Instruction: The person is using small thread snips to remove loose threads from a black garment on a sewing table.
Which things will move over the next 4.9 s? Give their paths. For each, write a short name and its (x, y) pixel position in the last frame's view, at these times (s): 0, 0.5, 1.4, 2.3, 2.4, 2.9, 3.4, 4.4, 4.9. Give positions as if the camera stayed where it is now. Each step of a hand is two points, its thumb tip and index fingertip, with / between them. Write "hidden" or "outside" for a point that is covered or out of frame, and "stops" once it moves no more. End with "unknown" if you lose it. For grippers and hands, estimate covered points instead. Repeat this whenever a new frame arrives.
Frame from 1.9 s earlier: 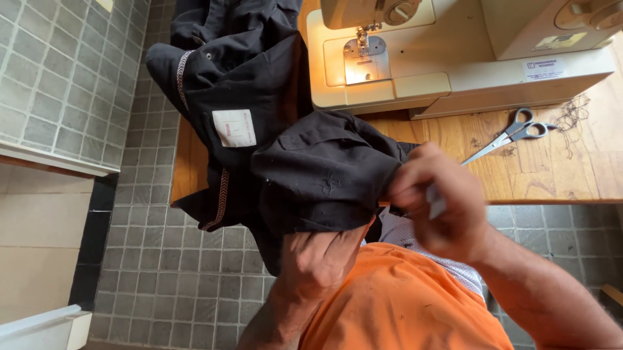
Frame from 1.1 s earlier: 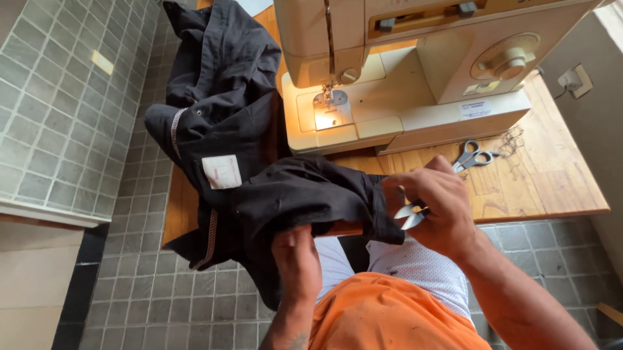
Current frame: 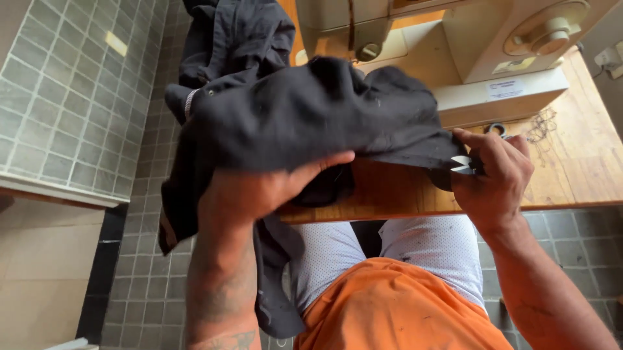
black garment: (277, 122) (300, 138) (313, 142) (314, 140) (314, 141) (317, 143) (309, 144) (307, 149) (308, 153)
small thread snips: (469, 165) (459, 216) (485, 242) (448, 221) (449, 221) (424, 211) (416, 213) (415, 221) (424, 224)
left hand: (348, 160)/(328, 110) (337, 187)/(342, 199) (338, 233)/(353, 221) (388, 245)/(371, 215) (386, 242)/(378, 225) (388, 237)/(383, 223) (388, 237)/(383, 220) (389, 245)/(394, 243) (393, 246)/(396, 240)
right hand: (445, 166)/(456, 138) (421, 187)/(439, 175) (424, 220)/(427, 219) (450, 239)/(439, 203) (448, 235)/(442, 201) (430, 224)/(417, 193) (422, 223)/(411, 198) (421, 235)/(409, 204) (431, 236)/(421, 203)

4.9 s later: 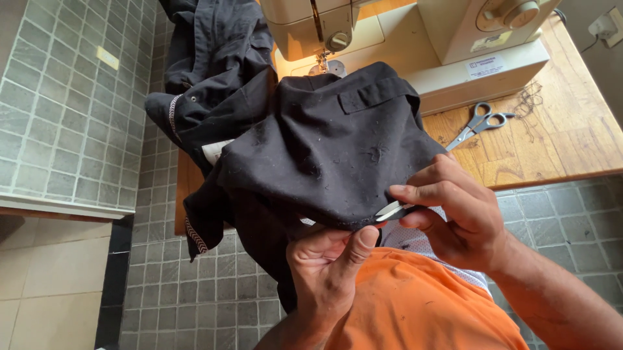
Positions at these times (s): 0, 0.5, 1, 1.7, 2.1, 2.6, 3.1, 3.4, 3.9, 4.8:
small thread snips: (400, 207) (395, 210) (401, 203) (390, 215) (391, 214) (399, 210) (394, 214) (393, 214) (394, 210) (394, 216)
left hand: (372, 231)/(378, 226) (376, 233)/(381, 224) (353, 230)/(358, 207) (341, 241)/(354, 234) (347, 240)/(359, 240) (355, 238)/(369, 229) (361, 240)/(373, 232) (362, 239)/(373, 230) (362, 237)/(375, 218) (343, 238)/(349, 237)
right hand: (407, 218)/(397, 187) (399, 221)/(393, 193) (405, 214)/(401, 187) (394, 226)/(386, 194) (395, 224)/(388, 195) (404, 221)/(397, 193) (399, 218)/(395, 199) (400, 220)/(396, 196) (400, 211)/(394, 196) (397, 227)/(392, 196)

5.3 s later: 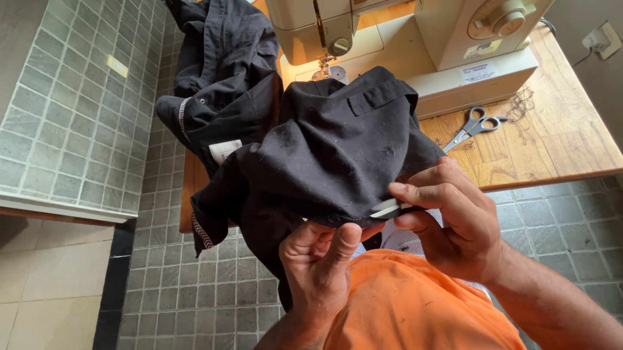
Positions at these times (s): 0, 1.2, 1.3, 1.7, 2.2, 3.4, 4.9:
small thread snips: (399, 206) (395, 205) (401, 203) (397, 203) (428, 196) (393, 205) (396, 204)
left hand: (353, 230)/(359, 229) (371, 225)/(373, 221) (370, 224)/(372, 222) (377, 220)/(372, 228) (376, 214)/(370, 226) (363, 228)/(359, 228) (367, 223)/(362, 219)
right hand: (403, 215)/(397, 190) (401, 209)/(396, 191) (404, 212)/(401, 188) (402, 206)/(397, 190) (416, 208)/(400, 176) (392, 218)/(387, 189) (395, 215)/(393, 188)

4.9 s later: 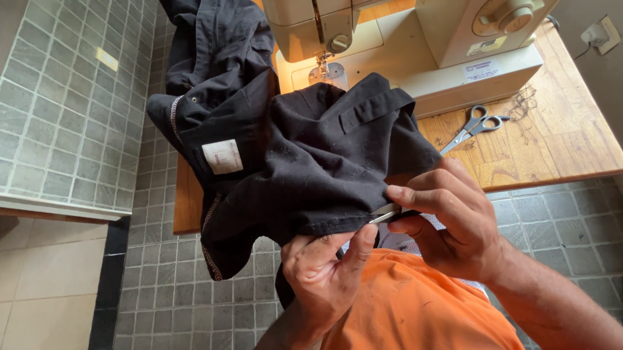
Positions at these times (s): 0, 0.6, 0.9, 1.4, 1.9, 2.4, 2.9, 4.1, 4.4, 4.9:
black garment: (282, 154) (282, 153) (284, 150) (285, 151) (289, 146) (289, 150) (301, 145) (303, 148) (300, 149) (298, 150)
small thread snips: (397, 210) (394, 210) (441, 191) (415, 190) (459, 188) (466, 195) (461, 192) (479, 189) (445, 198) (442, 193)
left hand: (367, 229)/(362, 225) (367, 232)/(359, 230) (330, 223)/(330, 229) (226, 196)/(238, 176) (235, 200)/(254, 190) (427, 197)/(412, 187) (413, 177)/(414, 168) (405, 202)/(400, 196) (405, 207)/(393, 192) (408, 212)/(397, 195)
right hand: (395, 222)/(394, 193) (397, 219)/(394, 197) (389, 223)/(415, 168) (425, 180)/(409, 169) (437, 157)/(452, 171) (444, 159)/(457, 180) (427, 180)/(443, 174) (459, 206)/(462, 170) (442, 212)/(441, 191) (439, 202)/(441, 187)

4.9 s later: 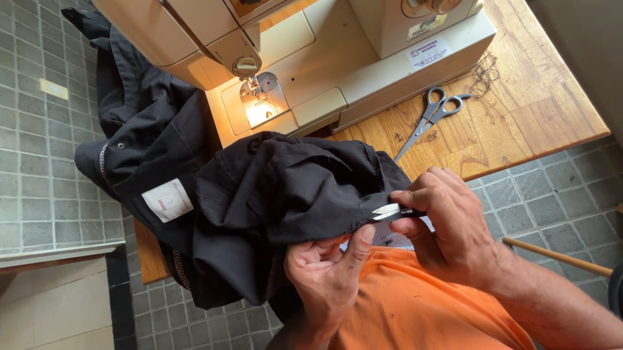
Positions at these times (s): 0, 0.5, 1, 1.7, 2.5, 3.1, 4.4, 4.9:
small thread snips: (400, 211) (403, 210) (414, 206) (415, 203) (412, 232) (444, 183) (394, 217) (406, 214)
left hand: (371, 231)/(357, 212) (374, 230)/(368, 218) (373, 232)/(365, 217) (365, 230)/(358, 226) (322, 221)/(325, 198) (365, 221)/(340, 203) (340, 228)/(356, 219) (331, 224)/(346, 208)
right hand: (398, 224)/(399, 203) (399, 224)/(403, 201) (404, 219)/(409, 198) (415, 216)/(411, 195) (365, 214)/(371, 200) (419, 170)/(419, 176) (396, 228)/(396, 206) (407, 228)/(408, 202)

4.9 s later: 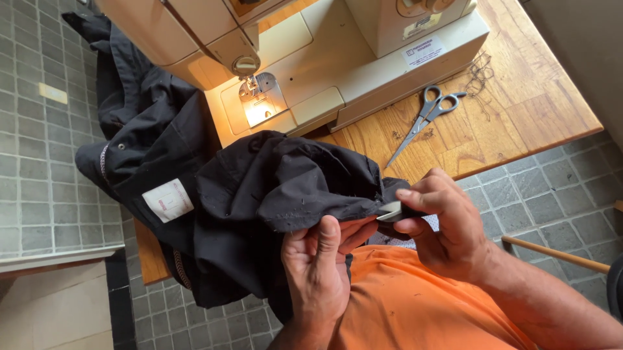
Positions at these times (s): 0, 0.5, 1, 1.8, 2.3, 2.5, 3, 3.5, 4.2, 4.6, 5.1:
black garment: (237, 187) (237, 190) (237, 190) (238, 188) (237, 188) (236, 189) (231, 192) (232, 192) (210, 205) (207, 212) (204, 224)
small thread snips: (402, 210) (396, 212) (392, 211) (406, 204) (440, 217) (412, 242) (482, 212) (410, 242) (451, 117) (368, 144) (363, 151)
left hand: (329, 221)/(343, 206) (332, 227)/(346, 210) (336, 228)/(350, 210) (308, 224)/(315, 204) (305, 238)/(307, 210) (316, 249)/(310, 215) (366, 251)/(319, 217) (352, 267)/(318, 230) (384, 254)/(381, 234) (383, 313)/(377, 276) (280, 234)/(254, 203)
right hand: (403, 224)/(404, 198) (397, 220)/(398, 202) (393, 218)/(396, 205) (407, 215)/(411, 196) (404, 234)/(409, 203) (379, 237)/(380, 229) (448, 209)/(449, 219) (374, 225)/(364, 212) (439, 126)/(444, 110) (374, 149)/(357, 140) (369, 150)/(363, 146)

